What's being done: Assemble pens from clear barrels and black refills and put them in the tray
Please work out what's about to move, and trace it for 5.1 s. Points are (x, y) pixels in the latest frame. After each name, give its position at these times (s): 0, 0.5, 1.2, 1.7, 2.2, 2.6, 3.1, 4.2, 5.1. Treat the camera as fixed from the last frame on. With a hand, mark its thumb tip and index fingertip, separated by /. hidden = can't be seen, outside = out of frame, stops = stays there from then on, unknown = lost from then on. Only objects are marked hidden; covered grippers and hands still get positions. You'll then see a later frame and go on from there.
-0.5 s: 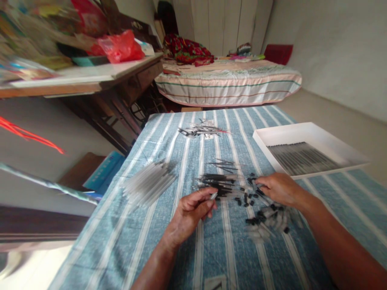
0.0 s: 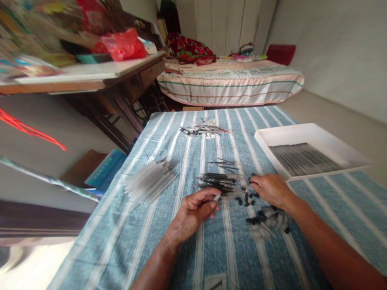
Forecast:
clear pen barrel: (215, 198) (217, 201) (222, 208) (222, 209) stops
black pen tip: (250, 180) (237, 193) (230, 203) (230, 205) (231, 205) (231, 206) (232, 207) (230, 209) (235, 205)
left hand: (218, 204)/(220, 195) (221, 208)/(225, 198) (226, 215)/(231, 207) (227, 217)/(232, 214) (225, 218)/(232, 214) stops
right hand: (253, 184)/(254, 187) (241, 194)/(238, 197) (233, 205)/(230, 207) (234, 206)/(231, 211) (234, 207)/(232, 212) (235, 208)/(232, 213) (235, 207)/(233, 210) (233, 213)/(230, 212) (235, 209)/(237, 206)

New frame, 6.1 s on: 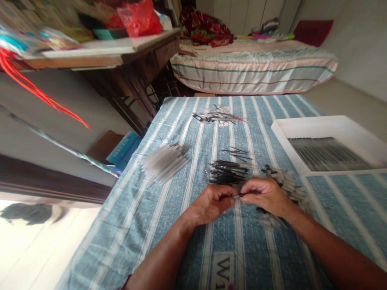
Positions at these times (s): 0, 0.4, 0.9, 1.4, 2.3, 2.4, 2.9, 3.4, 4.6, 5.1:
clear pen barrel: (234, 197) (235, 198) (235, 199) (235, 197) (234, 195) (233, 194) (234, 192) (234, 192) (213, 177) (221, 178)
left hand: (234, 203)/(238, 208) (234, 204)/(238, 209) (233, 205)/(238, 209) (235, 203)/(238, 206) (234, 200)/(232, 202) (234, 199)/(232, 202) (236, 198)/(237, 202) (231, 197)/(232, 202) (217, 174)/(212, 172) (216, 174)/(213, 174)
right hand: (241, 199)/(242, 198) (241, 199)/(242, 200) (240, 198)/(244, 203) (240, 196)/(244, 203) (236, 196)/(241, 200) (236, 196)/(241, 199) (240, 190)/(247, 200) (240, 190)/(251, 201) (258, 187)/(252, 184) (254, 189)/(252, 190)

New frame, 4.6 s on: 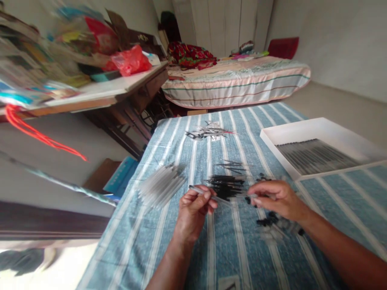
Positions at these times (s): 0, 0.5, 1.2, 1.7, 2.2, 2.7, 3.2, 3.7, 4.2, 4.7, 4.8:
clear pen barrel: (209, 196) (217, 197) (220, 198) (219, 195) (263, 171) (317, 151) (315, 154) (316, 156) hidden hidden hidden
clear pen barrel: hidden hidden hidden hidden hidden hidden hidden (172, 187) (184, 187) (192, 189) (195, 188)
small pen end cap: (249, 196) (245, 201) (241, 201) (238, 198) hidden hidden hidden hidden hidden hidden hidden
left hand: (211, 193)/(208, 191) (211, 193)/(208, 193) (218, 194)/(214, 195) (220, 193)/(215, 194) (211, 187)/(208, 183) unknown
right hand: (254, 200)/(249, 198) (250, 204)/(249, 204) (242, 206)/(243, 205) (238, 201)/(240, 204) (265, 169)/(267, 175) (320, 154)/(320, 158) (319, 154)/(323, 161) (318, 156)/(319, 162) (248, 176)/(249, 183) (248, 174)/(249, 180) (248, 172)/(248, 179)

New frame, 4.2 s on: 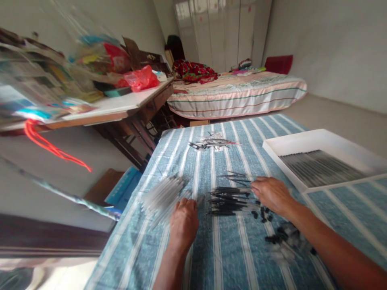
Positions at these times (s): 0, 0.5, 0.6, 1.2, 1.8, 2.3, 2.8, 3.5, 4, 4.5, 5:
clear pen barrel: (189, 199) (198, 201) (200, 200) (206, 200) (216, 209) (221, 205) (229, 212) (235, 223) (237, 224) stops
black pen refill: hidden hidden hidden hidden (242, 196) (249, 204) (254, 211) (252, 217) (251, 219) stops
left hand: (192, 208)/(196, 210) (198, 206)/(201, 208) (200, 205)/(203, 206) (206, 205)/(209, 206) (213, 212)/(218, 214) (222, 211)/(221, 213) (230, 218)/(228, 221) (236, 229)/(237, 231) (237, 230)/(239, 234) stops
right hand: (255, 188)/(256, 195) (255, 185)/(256, 192) (254, 184)/(254, 190) (252, 189)/(255, 198) (254, 194)/(253, 203) (252, 204)/(254, 210) (261, 216)/(262, 222) (254, 218)/(253, 221) (252, 218)/(252, 225) (251, 220)/(252, 227) (250, 225)/(250, 227)

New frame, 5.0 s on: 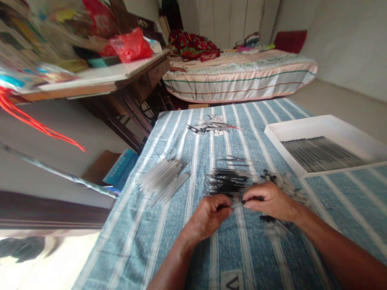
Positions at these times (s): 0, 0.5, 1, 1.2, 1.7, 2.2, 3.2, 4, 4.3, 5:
clear pen barrel: (233, 206) (233, 205) (233, 206) (234, 206) (234, 206) (234, 207) (212, 186) (198, 184) (198, 183) (203, 187)
left hand: (231, 211)/(233, 215) (231, 211)/(233, 214) (232, 211)/(233, 215) (233, 211)/(234, 214) (232, 212)/(233, 215) (232, 212)/(234, 215) (216, 190)/(213, 195) (203, 179)/(200, 184) (204, 180)/(204, 184) (205, 181)/(204, 185)
right hand: (245, 205)/(245, 207) (244, 205)/(244, 206) (242, 203)/(249, 211) (242, 205)/(247, 209) (241, 206)/(247, 210) (242, 204)/(246, 210) (249, 197)/(250, 201) (262, 191)/(263, 195) (269, 191)/(268, 193) (262, 185)/(264, 190)

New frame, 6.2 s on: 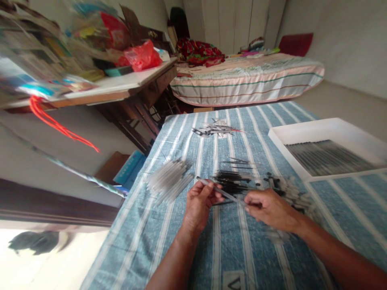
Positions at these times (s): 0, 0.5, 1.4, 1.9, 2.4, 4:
clear pen barrel: (223, 192) (225, 193) (225, 192) (301, 145) (330, 152) (333, 154)
small pen end cap: (246, 205) (244, 204) (237, 197) hidden hidden hidden
left hand: (214, 183)/(213, 185) (220, 185)/(219, 188) (223, 186)/(222, 189) (224, 187)/(218, 185) (222, 189)/(219, 187) (216, 190)/(217, 193)
right hand: (248, 208)/(252, 213) (244, 208)/(247, 213) (239, 199)/(241, 206) (310, 151)/(308, 156) (338, 155)/(335, 159) (335, 157)/(339, 163)

